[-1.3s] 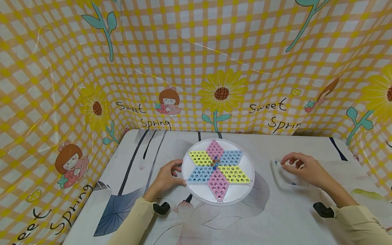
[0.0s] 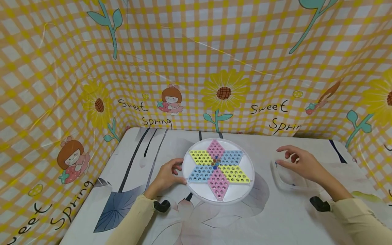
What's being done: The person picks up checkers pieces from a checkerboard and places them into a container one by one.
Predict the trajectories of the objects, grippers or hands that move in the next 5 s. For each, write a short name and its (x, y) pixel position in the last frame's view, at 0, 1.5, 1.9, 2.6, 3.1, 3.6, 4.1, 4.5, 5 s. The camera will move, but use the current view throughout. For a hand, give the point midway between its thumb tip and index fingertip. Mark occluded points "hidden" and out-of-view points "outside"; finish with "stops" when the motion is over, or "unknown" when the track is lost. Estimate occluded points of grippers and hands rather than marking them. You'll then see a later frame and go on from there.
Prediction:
right hand: (286, 156) (257, 148) (252, 148) (240, 151) (232, 156) (230, 160) stops

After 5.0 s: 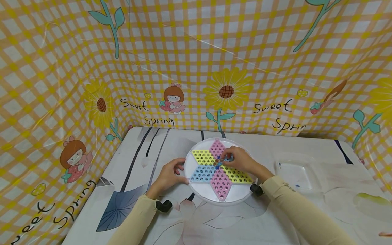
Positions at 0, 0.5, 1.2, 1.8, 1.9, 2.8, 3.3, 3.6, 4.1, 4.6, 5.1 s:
clear marble with blue core: (220, 161) (222, 157) (223, 150) (223, 150) (223, 150) (240, 151) (265, 149) (280, 151) (292, 157) (290, 160) (288, 165)
right hand: (232, 161) (233, 158) (234, 151) (234, 150) (234, 151) (251, 152) (275, 151) (290, 153) (301, 158) (299, 160) (297, 165)

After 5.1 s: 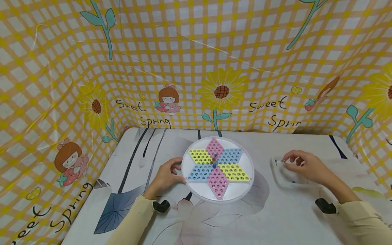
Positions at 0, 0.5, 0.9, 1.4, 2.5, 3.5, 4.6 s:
clear marble with blue core: (283, 162) (286, 167) (289, 172) (292, 178) stops
right hand: (292, 162) (289, 161) (289, 160) (288, 157) (275, 150) (247, 147) (228, 151)

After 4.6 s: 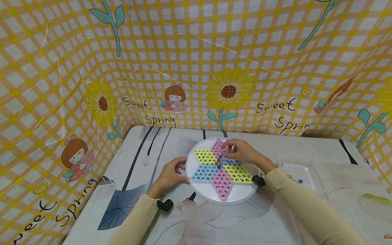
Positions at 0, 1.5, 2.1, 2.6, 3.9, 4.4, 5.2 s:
dark blue marble: (220, 157) (220, 156) (220, 151) (223, 151) (277, 156) (290, 159) (290, 162)
right hand: (233, 152) (230, 157) (230, 152) (233, 152) (285, 157) (298, 160) (298, 163)

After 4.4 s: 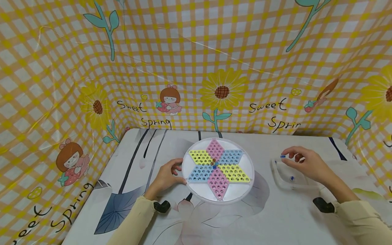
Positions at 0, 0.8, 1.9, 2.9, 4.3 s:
dark blue marble: (282, 157) (282, 159) (281, 172) stops
right hand: (291, 157) (290, 160) (289, 158) (278, 151) (244, 149)

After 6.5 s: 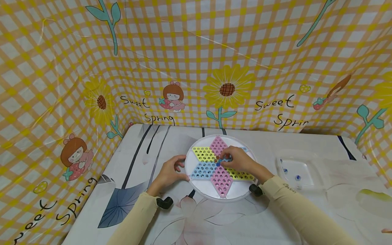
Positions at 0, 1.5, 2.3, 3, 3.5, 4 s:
light blue marble: (220, 161) (222, 156) (231, 152) (263, 154) (286, 157) (291, 157)
right hand: (231, 162) (233, 156) (242, 154) (273, 156) (296, 159) (300, 159)

